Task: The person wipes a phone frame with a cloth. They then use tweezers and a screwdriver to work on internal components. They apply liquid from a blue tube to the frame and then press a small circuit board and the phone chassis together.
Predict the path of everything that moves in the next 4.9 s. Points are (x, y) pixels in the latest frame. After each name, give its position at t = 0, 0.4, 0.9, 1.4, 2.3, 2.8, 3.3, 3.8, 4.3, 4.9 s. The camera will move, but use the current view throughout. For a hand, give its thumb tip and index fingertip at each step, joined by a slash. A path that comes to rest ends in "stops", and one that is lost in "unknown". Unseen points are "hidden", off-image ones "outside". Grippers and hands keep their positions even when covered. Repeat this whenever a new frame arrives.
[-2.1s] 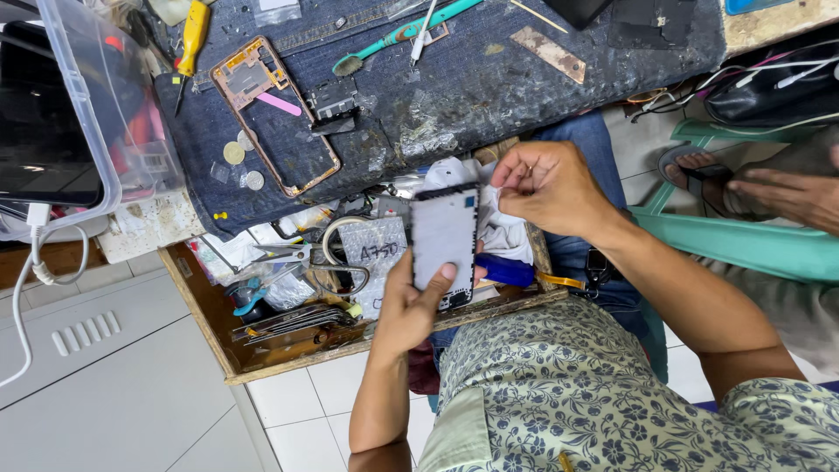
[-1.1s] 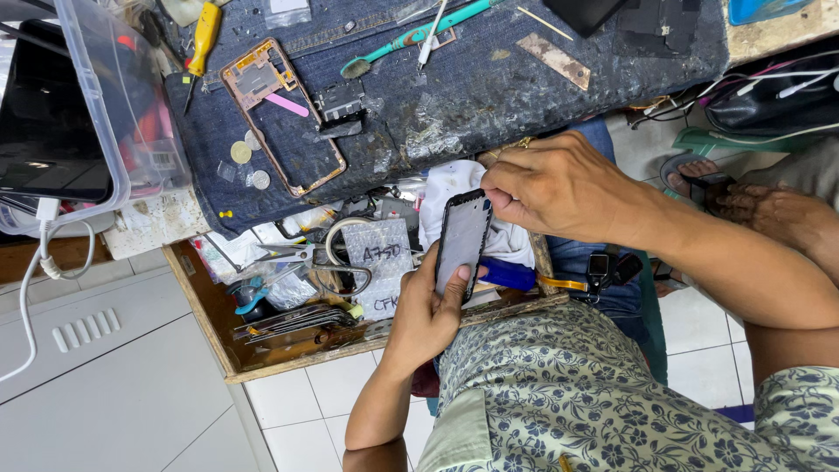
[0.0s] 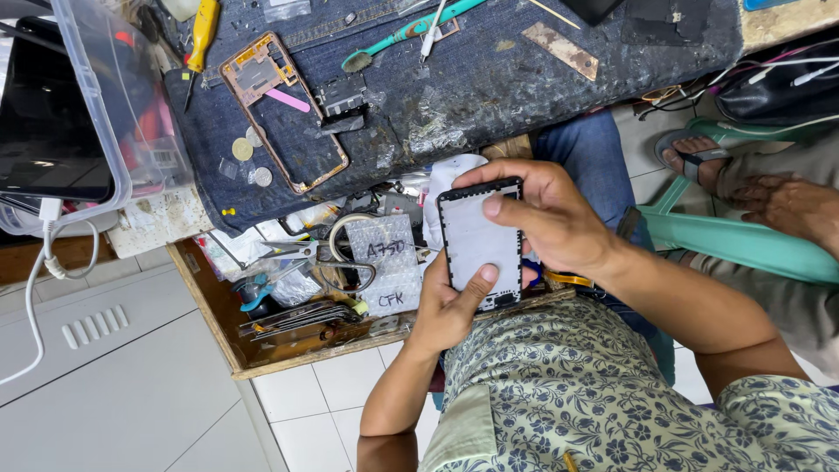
phone chassis: (481, 246) (484, 247) (479, 249) (471, 240) (472, 232) (466, 231) (438, 227) (414, 240) (467, 238) (522, 244)
black bottle with yellow cap: (590, 8) (590, 8) (590, 8) (608, 13) (552, 157) (552, 157) (551, 26) (554, 35) stops
white cloth: (455, 177) (455, 177) (455, 177) (455, 177) (455, 177) (455, 177) (455, 177) (455, 177) (524, 210) (518, 189)
left hand: (495, 264)/(500, 235) (496, 267)/(498, 241) (491, 269)/(501, 231) (482, 255)/(492, 225) (485, 241)/(482, 213) (481, 239)/(481, 213) (452, 242)/(455, 213) (428, 256)/(429, 228) (473, 256)/(474, 233) (529, 256)/(535, 239)
right hand: (487, 202)/(461, 188) (488, 201)/(468, 198) (526, 172)/(499, 139) (574, 30)/outside (553, 176)/(517, 142) (557, 180)/(518, 143) (559, 37)/(599, 17) (498, 184)/(488, 173) (503, 185)/(504, 172) (551, 191)/(556, 184)

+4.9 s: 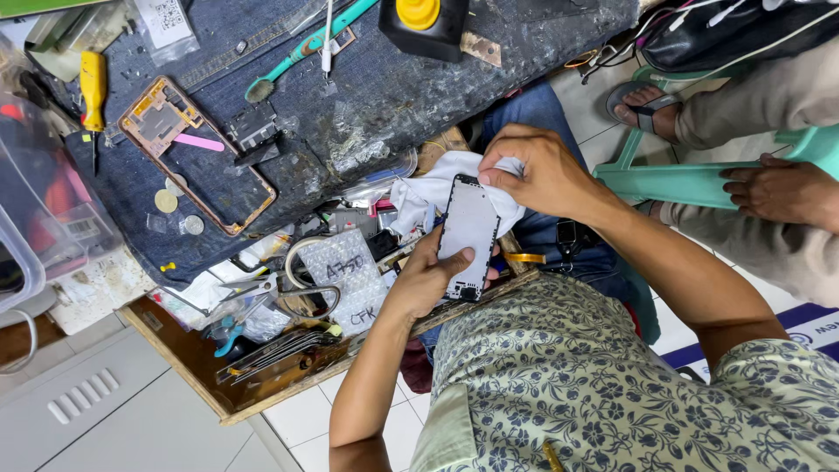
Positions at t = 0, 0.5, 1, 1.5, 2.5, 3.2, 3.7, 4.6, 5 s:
phone chassis: (468, 237) (468, 236) (471, 240) (470, 245) (448, 278) (470, 281) (447, 280) (397, 261) (395, 240)
white cloth: (439, 190) (436, 183) (435, 184) (432, 182) (419, 186) (420, 190) (408, 194) (440, 211) (418, 222)
left hand: (476, 249)/(482, 229) (474, 251)/(482, 226) (476, 254)/(483, 230) (477, 259)/(483, 234) (448, 300)/(461, 262) (468, 295)/(478, 268) (445, 305)/(457, 267) (385, 285)/(416, 237) (402, 254)/(404, 225)
right hand: (485, 180)/(487, 172) (487, 180)/(490, 174) (504, 184)/(498, 177) (489, 190)/(494, 180) (496, 197)/(493, 196) (486, 225)/(484, 217) (458, 176)/(459, 173) (452, 193)/(450, 186) (453, 182)/(453, 173)

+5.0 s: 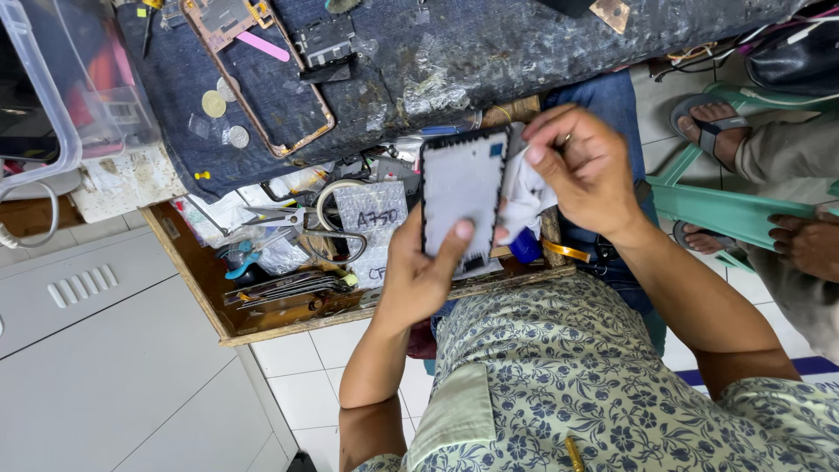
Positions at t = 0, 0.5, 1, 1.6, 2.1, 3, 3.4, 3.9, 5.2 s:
phone chassis: (463, 203) (481, 188) (372, 173) (343, 177) (384, 176) (400, 178) (487, 198) (391, 190) (351, 206)
white cloth: (527, 186) (526, 178) (487, 186) (486, 198) (470, 212) (474, 207) (469, 204) (462, 201) (457, 190)
left hand: (470, 219)/(473, 190) (484, 210)/(482, 185) (387, 197)/(397, 161) (279, 214)/(389, 161) (337, 211)/(426, 162) (359, 208)/(430, 174) (429, 190)/(450, 152) (394, 208)/(402, 174) (361, 223)/(339, 182)
right hand: (533, 155)/(536, 145) (524, 128)/(534, 128) (506, 161)/(510, 155) (505, 190)/(500, 181) (474, 220)/(476, 206) (476, 221)/(475, 208) (481, 201)/(484, 170) (490, 213)/(488, 203) (484, 241)/(477, 227)

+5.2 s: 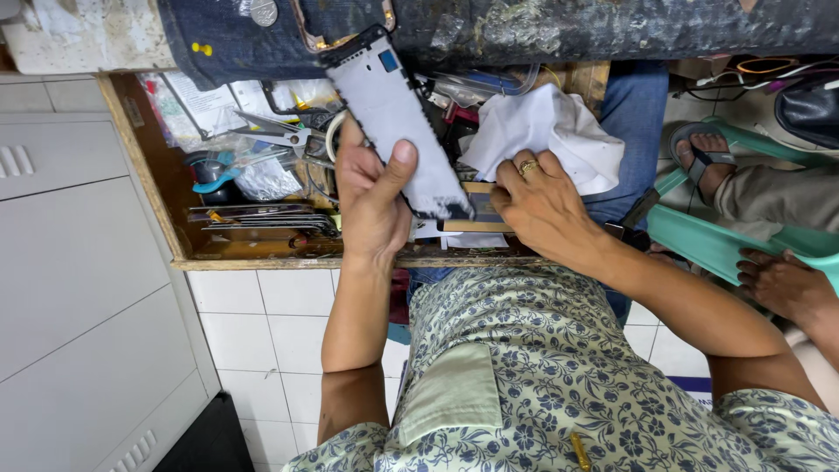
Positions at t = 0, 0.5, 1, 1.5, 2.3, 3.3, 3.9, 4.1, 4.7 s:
phone chassis: (396, 127) (365, 152) (407, 148) (407, 155) (419, 152) (418, 168) (410, 169) stops
tiny round metal component: hidden (496, 225) (516, 200) (537, 206) (545, 215) (543, 183) (510, 213) (507, 206) (539, 161)
small green circuit board: hidden (409, 230) (462, 228) (490, 198) (486, 167) (466, 190) (491, 203) (487, 202) (453, 195)
left hand: (408, 149)/(385, 96) (284, 141)/(403, 144) (331, 150)/(442, 85) (473, 215)/(453, 136) (491, 192)/(460, 136) (455, 212)/(461, 151) (492, 222)/(473, 162) (487, 220)/(468, 161) (449, 215)/(447, 154)
right hand: (509, 210)/(505, 194) (498, 234)/(496, 218) (528, 206)/(521, 193) (548, 209)/(539, 196) (558, 220)/(542, 208) (555, 184)/(544, 176) (515, 207)/(515, 198) (516, 206)/(517, 194) (563, 153)/(546, 157)

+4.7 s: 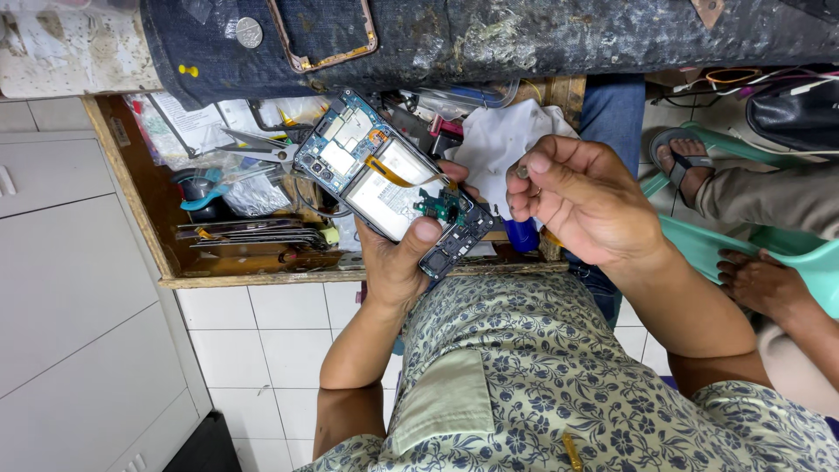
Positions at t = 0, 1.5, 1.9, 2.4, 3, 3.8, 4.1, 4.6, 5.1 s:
phone chassis: (392, 182) (392, 179) (390, 177) (391, 175) (394, 173) (420, 180) (425, 183) (425, 177) (455, 209)
tiny round metal component: (522, 170) (490, 196) hidden hidden hidden hidden hidden hidden hidden
small green circuit board: (439, 206) (475, 203) (474, 202) (460, 205) (467, 197) (491, 177) (491, 183) (479, 249) (492, 281)
left hand: (435, 226)/(432, 165) (476, 222)/(447, 170) (475, 219)/(444, 166) (457, 220)/(445, 170) (464, 211)/(444, 163) (422, 181)/(444, 154) (436, 189)/(443, 159) (456, 201)/(459, 159) (484, 229)/(482, 191)
right hand: (544, 163)/(529, 166) (497, 208)/(497, 186) (494, 200)/(508, 164) (495, 203)/(493, 166) (483, 224)/(504, 178) (520, 180)/(513, 162) (521, 185)/(514, 163) (544, 198)/(540, 178) (516, 223)/(506, 164)

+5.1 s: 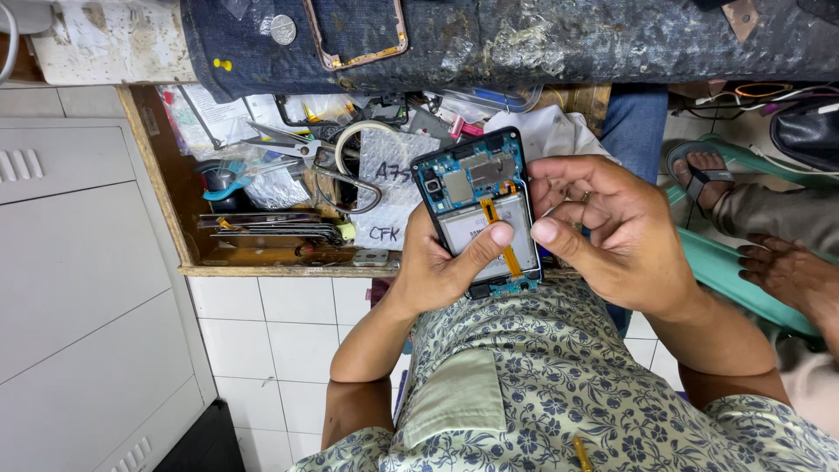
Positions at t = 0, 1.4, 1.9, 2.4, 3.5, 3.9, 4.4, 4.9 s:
phone chassis: (478, 212) (436, 214) (476, 245) (481, 223) (499, 248) (493, 247) (467, 241) (474, 229)
small green circuit board: (511, 286) (452, 277) (463, 310) hidden hidden hidden (467, 306) (486, 289)
tiny dark phone component: hidden hidden (488, 55) (549, 200) (551, 204) (552, 206) (509, 43) hidden
left hand: (506, 234)/(506, 197) (444, 204)/(400, 147) (476, 237)/(448, 168) (487, 232)/(455, 185) (500, 247)/(495, 184) (498, 243)/(473, 182) (474, 225)/(434, 163) (482, 225)/(435, 167)

